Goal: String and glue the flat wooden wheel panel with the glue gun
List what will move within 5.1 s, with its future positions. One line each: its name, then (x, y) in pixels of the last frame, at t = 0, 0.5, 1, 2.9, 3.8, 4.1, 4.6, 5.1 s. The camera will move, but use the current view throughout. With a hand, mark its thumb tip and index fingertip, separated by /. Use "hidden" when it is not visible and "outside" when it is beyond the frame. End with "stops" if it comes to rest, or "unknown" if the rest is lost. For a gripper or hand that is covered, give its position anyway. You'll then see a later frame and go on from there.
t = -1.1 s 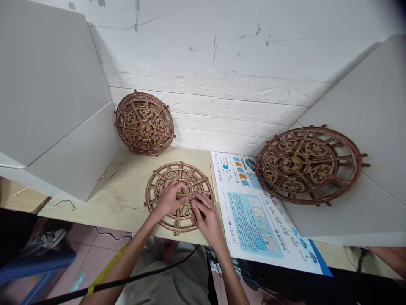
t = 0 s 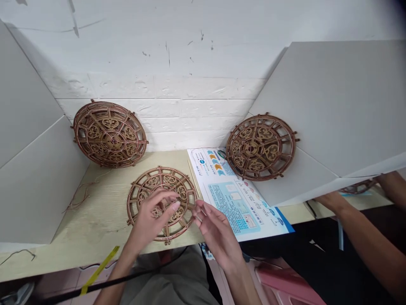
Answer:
pink hot glue gun: hidden hidden hidden (290, 236) (211, 203) stops
left hand: (176, 203)/(178, 198) (185, 224)/(188, 228) (153, 217)/(155, 219) (172, 204)/(169, 202) (172, 203)/(172, 203) stops
right hand: (204, 208)/(195, 203) (199, 231)/(190, 225) (192, 256)/(180, 242) (287, 247)/(283, 234) (206, 214)/(207, 206) (210, 213)/(208, 211) (214, 213)/(211, 210) (211, 215)/(208, 205)

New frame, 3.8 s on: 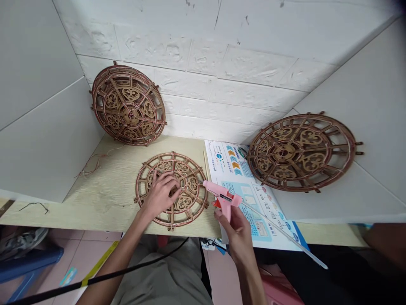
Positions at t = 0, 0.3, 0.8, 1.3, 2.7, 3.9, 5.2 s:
pink hot glue gun: (224, 199) (226, 199) (229, 202) (225, 201) (206, 206) (205, 207) (261, 198)
right hand: (217, 209)/(218, 200) (222, 209)/(219, 206) (228, 211)/(222, 206) (223, 211)/(219, 200) (204, 217)/(201, 205) (203, 221)/(200, 209) (269, 214)/(264, 198)

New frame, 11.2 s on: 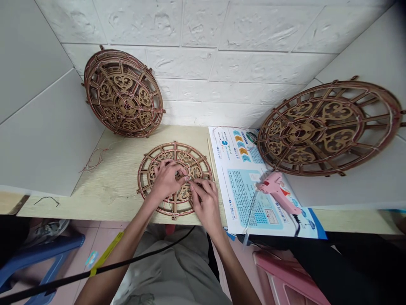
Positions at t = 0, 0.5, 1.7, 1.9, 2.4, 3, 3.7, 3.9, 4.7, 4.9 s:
right hand: (194, 188)/(185, 182) (193, 188)/(185, 182) (194, 189)/(185, 183) (194, 189)/(185, 183) (193, 189)/(187, 182) (193, 189)/(185, 183) (193, 188)/(186, 183) (200, 187)/(193, 183) (280, 202)/(277, 186) (279, 205)/(282, 187)

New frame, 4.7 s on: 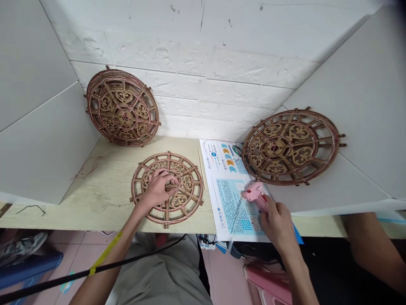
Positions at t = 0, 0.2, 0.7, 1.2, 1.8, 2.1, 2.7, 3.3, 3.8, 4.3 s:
pink hot glue gun: (256, 196) (261, 202) (258, 209) (213, 195) (204, 197) (204, 194) (205, 192) (204, 191) (208, 196) (208, 198)
right hand: (264, 211)/(261, 196) (262, 214)/(264, 197) (243, 221)/(242, 212) (209, 205)/(212, 211) (204, 204)/(206, 216) (205, 201)/(205, 213) (204, 199)/(211, 213) (204, 198)/(211, 212) (207, 204)/(211, 217) (206, 208)/(205, 213)

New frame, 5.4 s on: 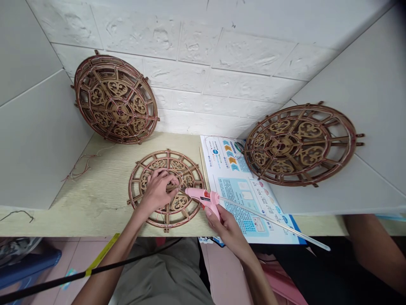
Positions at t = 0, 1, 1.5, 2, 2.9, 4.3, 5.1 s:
pink hot glue gun: (206, 199) (206, 199) (239, 208) (264, 204) (279, 211) stops
left hand: (175, 189)/(176, 187) (174, 189)/(171, 186) (175, 188)/(170, 186) (175, 189)/(169, 187) (153, 198)/(147, 184) (164, 206)/(170, 198) (165, 207)/(172, 197)
right hand: (206, 210)/(203, 214) (204, 209)/(201, 215) (231, 226)/(225, 211) (269, 218)/(268, 204) (192, 226)/(191, 207) (172, 214)/(173, 198) (179, 211)/(179, 199)

